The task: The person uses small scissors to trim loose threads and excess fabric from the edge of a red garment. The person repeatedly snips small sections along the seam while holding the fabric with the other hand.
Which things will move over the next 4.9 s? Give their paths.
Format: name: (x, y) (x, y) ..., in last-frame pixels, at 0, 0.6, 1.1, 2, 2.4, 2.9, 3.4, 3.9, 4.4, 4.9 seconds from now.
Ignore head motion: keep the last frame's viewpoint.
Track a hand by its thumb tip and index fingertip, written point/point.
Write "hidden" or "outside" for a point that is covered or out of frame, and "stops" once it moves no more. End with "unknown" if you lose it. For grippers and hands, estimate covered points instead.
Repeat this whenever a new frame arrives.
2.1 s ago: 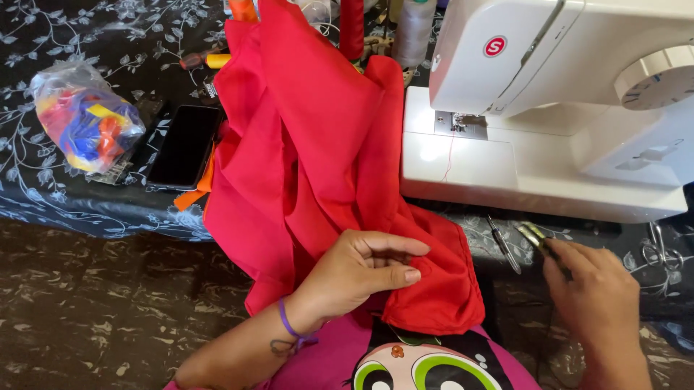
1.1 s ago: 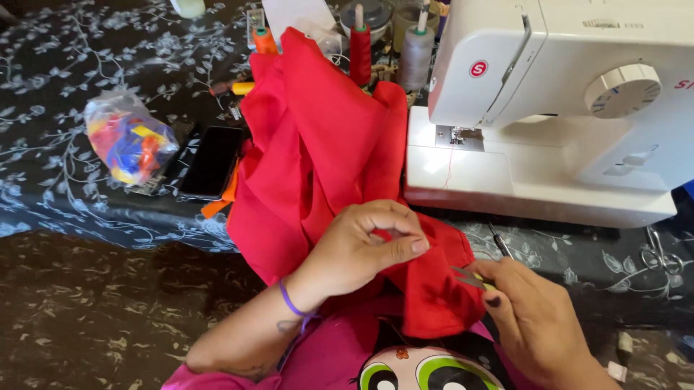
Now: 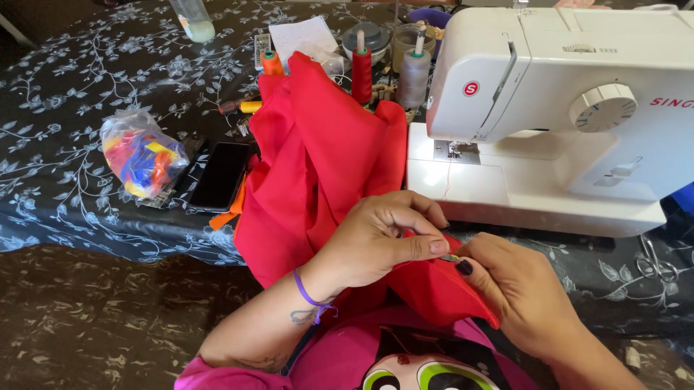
small yellow-handled thread snips: (453, 259) (446, 285) (457, 287) (550, 302) (423, 306) (479, 299) (444, 265) (441, 272) (446, 293) (456, 306)
left hand: (445, 246)/(450, 241) (459, 269)/(455, 263) (453, 264)/(449, 262) (193, 195)/(185, 187) (329, 297)/(330, 252) (353, 275)/(346, 283) (417, 257)/(403, 269) (435, 266)/(415, 278) (444, 267)/(434, 273) (452, 264)/(422, 274)
right hand: (464, 261)/(463, 277) (462, 289)/(443, 284) (478, 287)/(468, 302) (519, 331)/(531, 318) (421, 320)/(411, 279) (468, 307)/(468, 293) (450, 277)/(471, 272) (451, 283)/(475, 284) (461, 300)/(476, 297) (478, 305)/(480, 319)

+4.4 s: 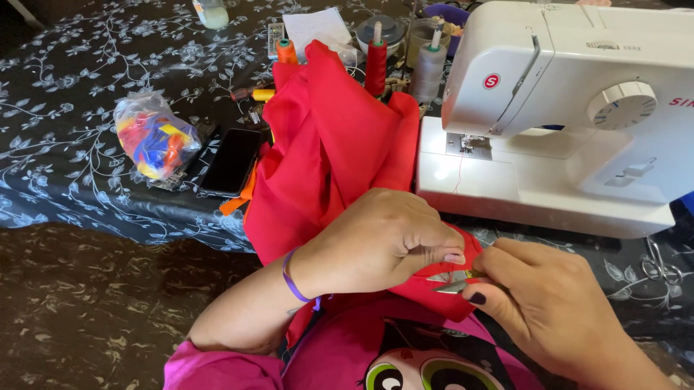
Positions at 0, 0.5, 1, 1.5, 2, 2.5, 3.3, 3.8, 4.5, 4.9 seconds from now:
small yellow-handled thread snips: (458, 282) (469, 294) (478, 282) (474, 293) (427, 334) (429, 368) (487, 282) (469, 279) (464, 281) (466, 284)
red fabric garment: (347, 180) (349, 185) (348, 184) (345, 185) (352, 198) (352, 201) (368, 177) stops
left hand: (462, 254)/(450, 259) (470, 251)/(438, 260) (447, 236)/(443, 245) (444, 235)/(444, 242) (267, 230)/(245, 200) (368, 286)/(374, 270) (452, 261)/(460, 223) (449, 263)/(460, 206) (448, 279)/(464, 220) (444, 282)/(462, 224)
right hand: (473, 289)/(487, 288) (492, 292)/(491, 309) (498, 271)/(514, 315) (492, 275)/(524, 320) (417, 365)/(404, 330) (414, 358)/(411, 359) (489, 290)/(481, 311) (468, 284)/(476, 319) (460, 288)/(472, 321) (465, 290)/(486, 327)

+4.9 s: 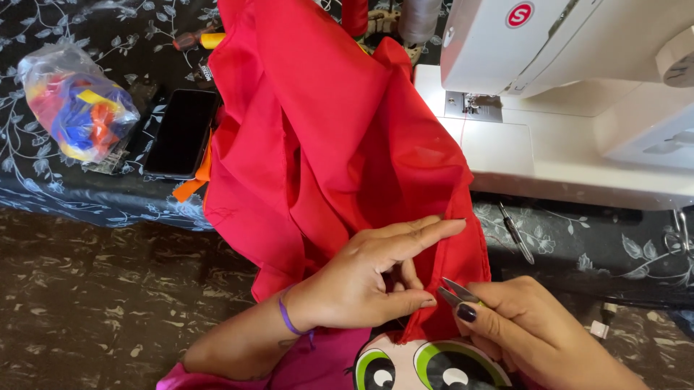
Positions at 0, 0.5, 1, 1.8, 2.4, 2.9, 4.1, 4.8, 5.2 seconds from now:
small yellow-handled thread snips: (461, 296) (457, 294) (458, 296) (452, 305) (497, 282) (448, 300) (444, 299) stops
left hand: (433, 299)/(458, 230) (435, 303)/(455, 225) (429, 302)/(446, 223) (427, 314)/(457, 244) (418, 317)/(437, 241) (423, 309)/(442, 232) (420, 307)/(455, 245) stops
right hand: (459, 306)/(483, 347) (454, 306)/(477, 346) (457, 310)/(483, 348) (454, 313)/(487, 353) (493, 296)/(526, 336) (449, 312)/(465, 346) (449, 316)/(470, 331) (452, 312)/(471, 331) (452, 310)/(476, 330)

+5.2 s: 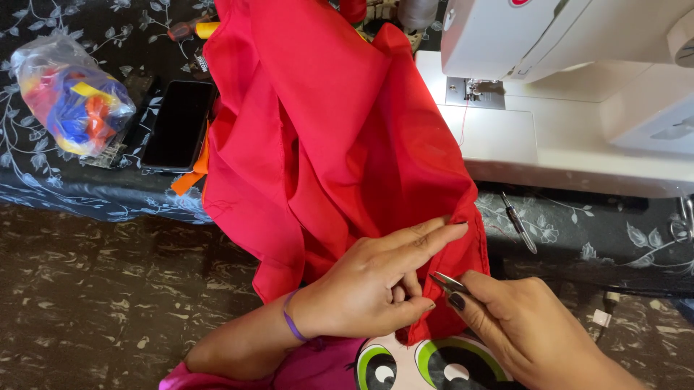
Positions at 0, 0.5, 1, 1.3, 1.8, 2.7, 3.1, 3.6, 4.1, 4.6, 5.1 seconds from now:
small yellow-handled thread snips: (450, 285) (465, 285) (456, 289) (549, 242) (520, 81) (425, 192) (422, 194) stops
red fabric garment: (335, 163) (336, 163) (327, 150) (327, 134) (304, 107) (303, 108) (304, 112) stops
left hand: (423, 300)/(460, 235) (433, 298)/(455, 219) (433, 231)/(418, 149) (470, 242)/(470, 199) (430, 186)/(401, 193) (377, 189)/(407, 134) (382, 195)/(414, 143) (379, 195)/(410, 145) (381, 195)/(415, 145) stops
right hand: (456, 301)/(481, 320) (467, 300)/(471, 321) (441, 271)/(471, 245) (503, 235)/(513, 265) (467, 111)/(487, 133) (431, 192)/(439, 174) (435, 200)/(441, 174) (437, 201)/(442, 179) (438, 191)/(440, 178) (445, 188)/(442, 178) (448, 186)/(444, 181)

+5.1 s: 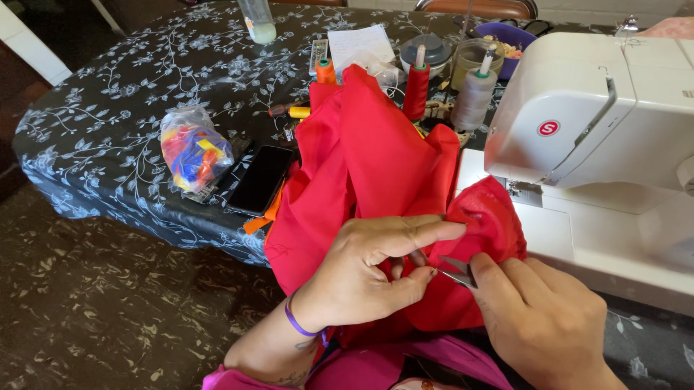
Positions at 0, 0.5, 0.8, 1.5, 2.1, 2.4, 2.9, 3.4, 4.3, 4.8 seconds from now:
left hand: (427, 266)/(459, 232) (427, 265)/(463, 234) (428, 266)/(464, 239) (427, 269)/(465, 242) (437, 271)/(469, 252) (436, 269)/(470, 243) (438, 268)/(471, 251) (436, 268)/(474, 245) stops
right hand: (483, 266)/(480, 261) (486, 270)/(480, 263) (489, 271)/(482, 263) (476, 275)/(477, 268) (471, 282)/(483, 289) (481, 285)/(486, 281) (482, 285)/(496, 287) stops

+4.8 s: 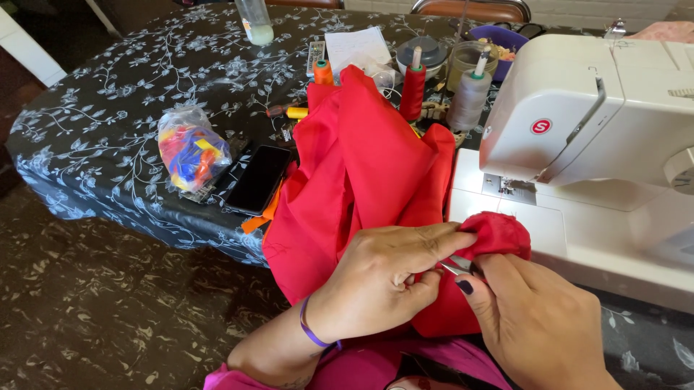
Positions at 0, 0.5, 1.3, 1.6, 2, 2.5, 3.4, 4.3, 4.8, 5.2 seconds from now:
left hand: (432, 265)/(469, 240) (438, 263)/(475, 242) (434, 265)/(470, 230) (434, 264)/(473, 231) (437, 263)/(474, 230) (436, 277)/(482, 236) (435, 272)/(462, 224) (436, 273)/(465, 224) (435, 270)/(470, 236) (438, 268)/(474, 232)
right hand: (474, 278)/(491, 283) (472, 269)/(499, 289) (479, 271)/(497, 279) (477, 271)/(500, 286) (476, 271)/(502, 287) (472, 276)/(493, 293) (478, 290)/(498, 303) (479, 291)/(501, 307) (477, 285)/(498, 302) (475, 286)/(496, 302)

